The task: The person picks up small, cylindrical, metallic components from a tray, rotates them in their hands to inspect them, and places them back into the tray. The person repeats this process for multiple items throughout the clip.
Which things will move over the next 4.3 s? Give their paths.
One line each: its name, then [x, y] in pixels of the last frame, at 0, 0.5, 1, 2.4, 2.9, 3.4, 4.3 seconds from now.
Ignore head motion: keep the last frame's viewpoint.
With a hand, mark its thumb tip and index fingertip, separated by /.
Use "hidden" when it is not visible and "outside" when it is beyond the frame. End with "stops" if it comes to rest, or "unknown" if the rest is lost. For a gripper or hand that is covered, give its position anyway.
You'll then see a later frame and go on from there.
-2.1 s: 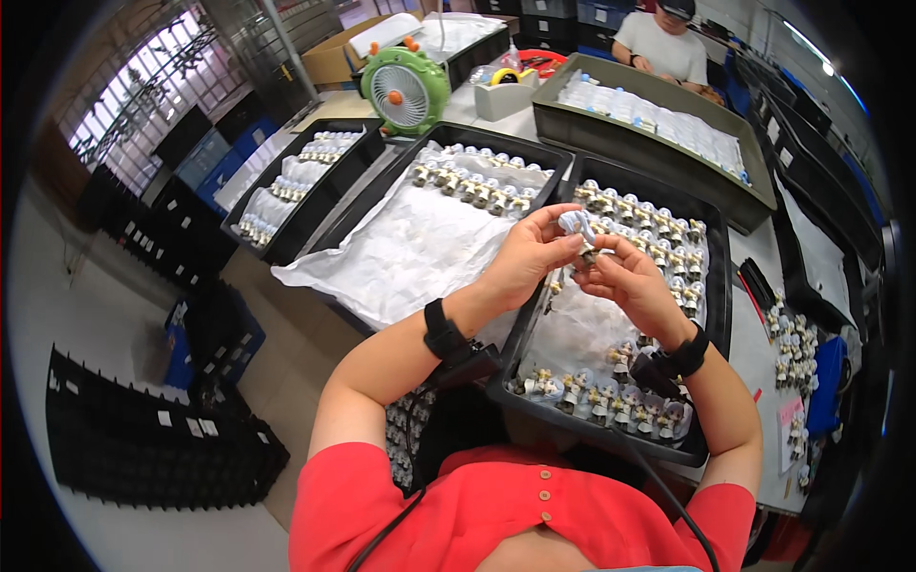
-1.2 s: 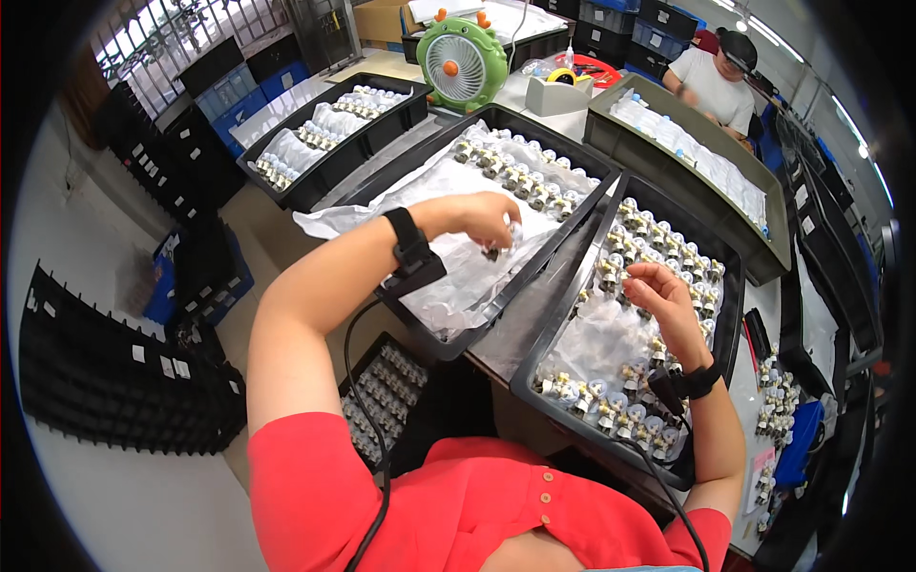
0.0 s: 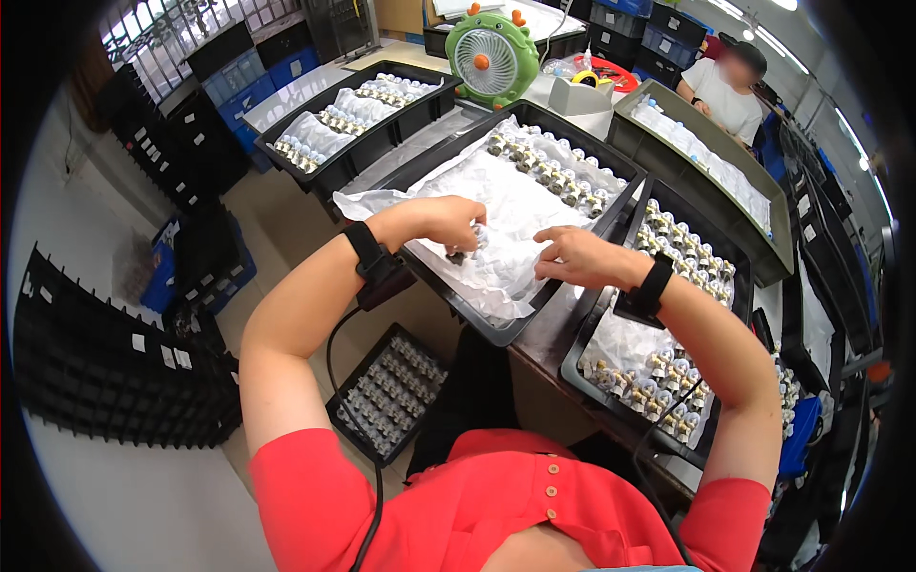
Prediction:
small white-and-gold figurine: [469, 240] [478, 232] [472, 221] [577, 124] [578, 210] [585, 217] [582, 217]
white liner sheet: [494, 236] [487, 227] [488, 218] [564, 146] [551, 145] [564, 144] [574, 153]
left hand: [471, 252]/[476, 232] [477, 244]/[486, 226] [470, 230]/[477, 212] [568, 141]/[567, 121] [566, 229]/[568, 215] [578, 219]/[575, 208] [564, 166]/[557, 142]
right hand: [542, 270]/[541, 270] [543, 226]/[543, 227] [557, 206]/[549, 201] [583, 196]/[580, 174] [608, 176]/[610, 156] [676, 272]/[680, 233] [682, 289]/[682, 267]

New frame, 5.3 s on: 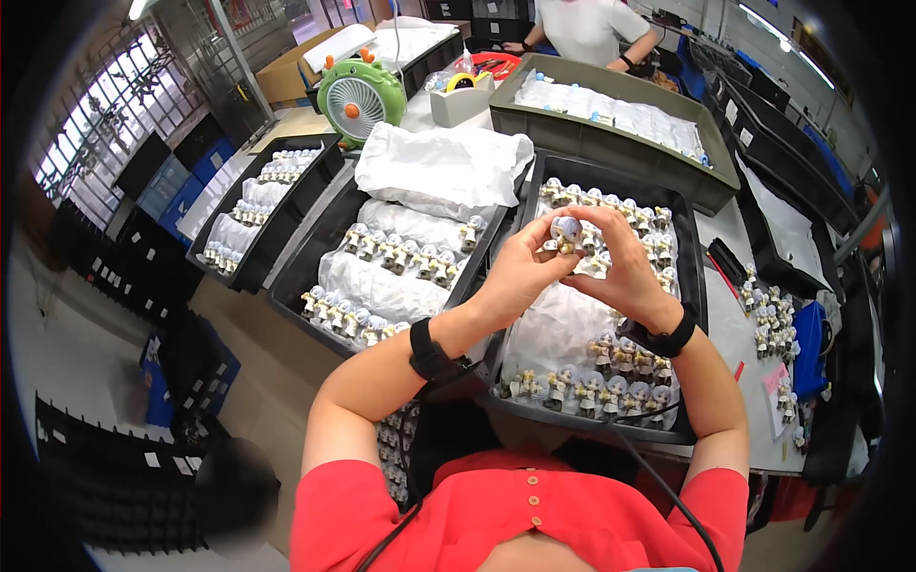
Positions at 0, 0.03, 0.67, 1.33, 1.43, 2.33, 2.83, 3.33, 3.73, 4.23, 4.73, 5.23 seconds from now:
small white-and-gold figurine: [565, 235] [566, 235] [558, 242] [568, 247] [573, 250] [566, 248] [451, 222] stops
small white-and-gold figurine: hidden hidden hidden hidden hidden hidden hidden [596, 266] [583, 236] [569, 240] [570, 240] [570, 255]
left hand: [578, 254]/[574, 212] [576, 255]/[572, 213] [568, 261]/[563, 215] [557, 244]/[567, 222] [554, 241]/[567, 226] [558, 239]/[578, 227] [452, 228]/[446, 213] [448, 230]/[443, 219] [551, 236]/[542, 194] [566, 248]/[565, 209] [555, 238]/[562, 216] [567, 245]/[583, 237]
right hand: [573, 273]/[573, 209] [572, 273]/[572, 212] [568, 280]/[571, 218] [564, 285]/[587, 205] [562, 288]/[589, 204] [564, 295]/[576, 205] [579, 257]/[585, 205] [598, 285]/[595, 249] [585, 270]/[587, 192] [570, 279]/[593, 194] [564, 283]/[596, 194] [557, 292]/[586, 202]

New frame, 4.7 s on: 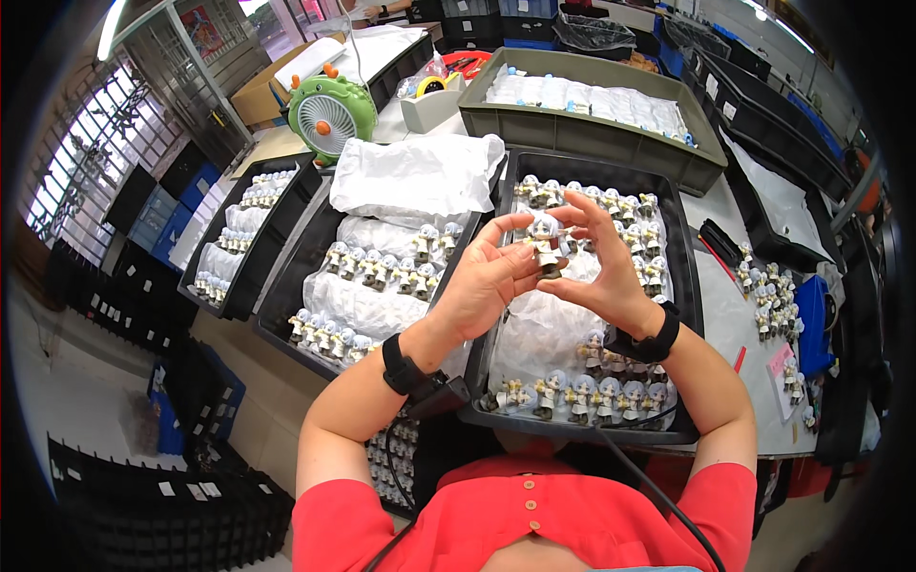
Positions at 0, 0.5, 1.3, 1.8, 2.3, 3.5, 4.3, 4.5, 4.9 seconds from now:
small white-and-gold figurine: [545, 243] [546, 259] [557, 245] [572, 243] [569, 243] [543, 257] [533, 253] stops
left hand: [528, 243]/[536, 218] [541, 250]/[560, 238] [360, 118]/[358, 125] [392, 114]/[386, 117] [393, 122]/[381, 116] [534, 246]/[555, 222] [516, 242]/[532, 218] [514, 241]/[525, 216] [513, 243]/[519, 217]
right hand: [543, 289]/[568, 192] [537, 298]/[556, 202] [545, 287]/[576, 188] [559, 288]/[595, 188] [558, 285]/[591, 189] [536, 299]/[561, 199] [539, 293]/[557, 197] [541, 287]/[559, 199] [542, 283]/[554, 211]

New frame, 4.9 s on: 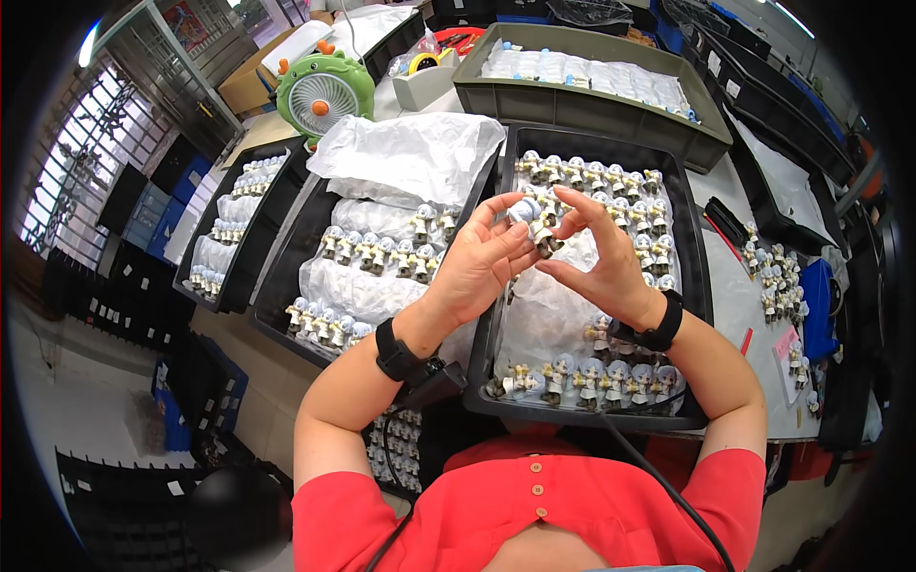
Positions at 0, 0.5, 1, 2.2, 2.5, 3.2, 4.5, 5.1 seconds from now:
small white-and-gold figurine: [534, 226] [534, 219] [535, 219] [532, 242] [439, 212] hidden hidden hidden
left hand: [517, 222]/[521, 195] [519, 221]/[517, 190] [522, 221]/[520, 189] [547, 249]/[543, 213] [451, 227]/[443, 201] [382, 212]/[378, 214] [413, 283]/[412, 253] [444, 333]/[447, 293]
right hand: [547, 264]/[560, 188] [560, 240]/[556, 195] [555, 246]/[553, 193] [543, 285]/[535, 211] [553, 260]/[551, 196] [523, 257]/[517, 215] [540, 270]/[531, 248] [543, 260]/[538, 237]

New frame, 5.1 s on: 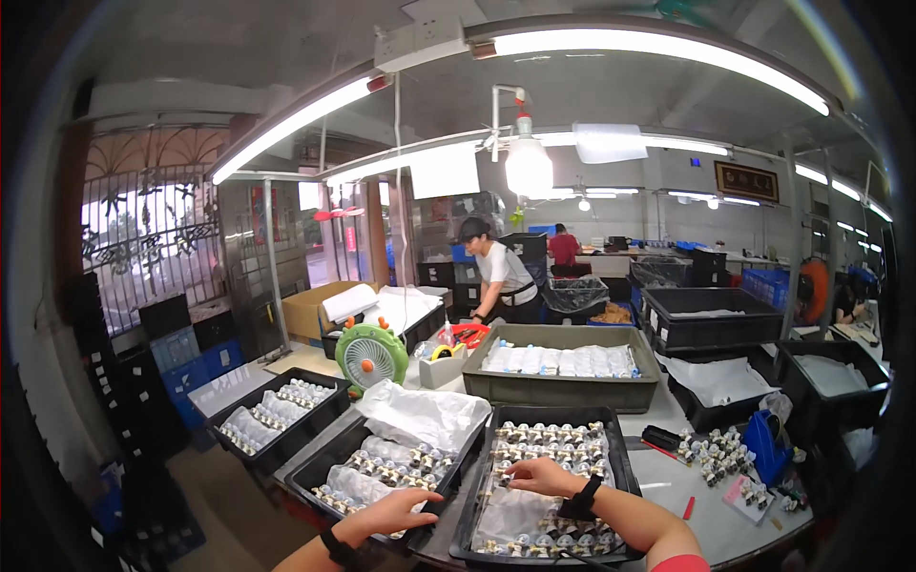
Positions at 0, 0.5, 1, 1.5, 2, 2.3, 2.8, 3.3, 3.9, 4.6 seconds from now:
small white-and-gold figurine: [500, 467] [500, 467] [500, 467] [500, 467] [505, 474] [505, 472] [509, 439] [508, 446] stops
left hand: [436, 519]/[441, 498] [442, 512]/[447, 490] [439, 503]/[445, 484] [396, 461]/[396, 459] [502, 438]/[512, 431] [487, 440]/[491, 432] [514, 456]/[505, 425] [499, 446]/[505, 434] [503, 447]/[518, 446] [497, 440]/[520, 440]
right hand: [510, 485]/[507, 473] [503, 488]/[501, 476] [512, 487]/[508, 477] [525, 472]/[522, 462] [517, 483]/[510, 460] [514, 485]/[498, 454] [512, 465]/[515, 417] [507, 474]/[525, 412] [509, 476]/[509, 425] [501, 484]/[516, 419]

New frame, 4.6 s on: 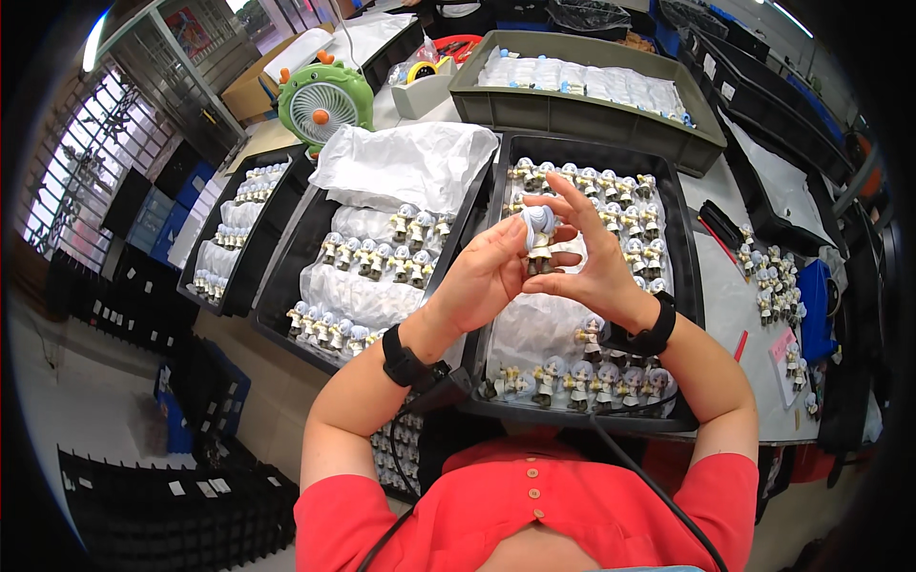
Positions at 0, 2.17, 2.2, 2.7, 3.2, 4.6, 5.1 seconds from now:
small white-and-gold figurine: [540, 236] [364, 225] [362, 224] [378, 222] stops
left hand: [519, 214]/[556, 211] [384, 227]/[377, 209] [383, 225]/[373, 208] [391, 220]/[390, 207] [385, 211]/[375, 195] [528, 229]/[529, 199] [517, 222]/[524, 198]
right hand: [527, 290]/[549, 175] [551, 229]/[541, 219] [552, 229]/[541, 219] [559, 222]/[550, 214] [579, 225]/[576, 214] [549, 274]/[546, 188] [548, 266]/[553, 183]

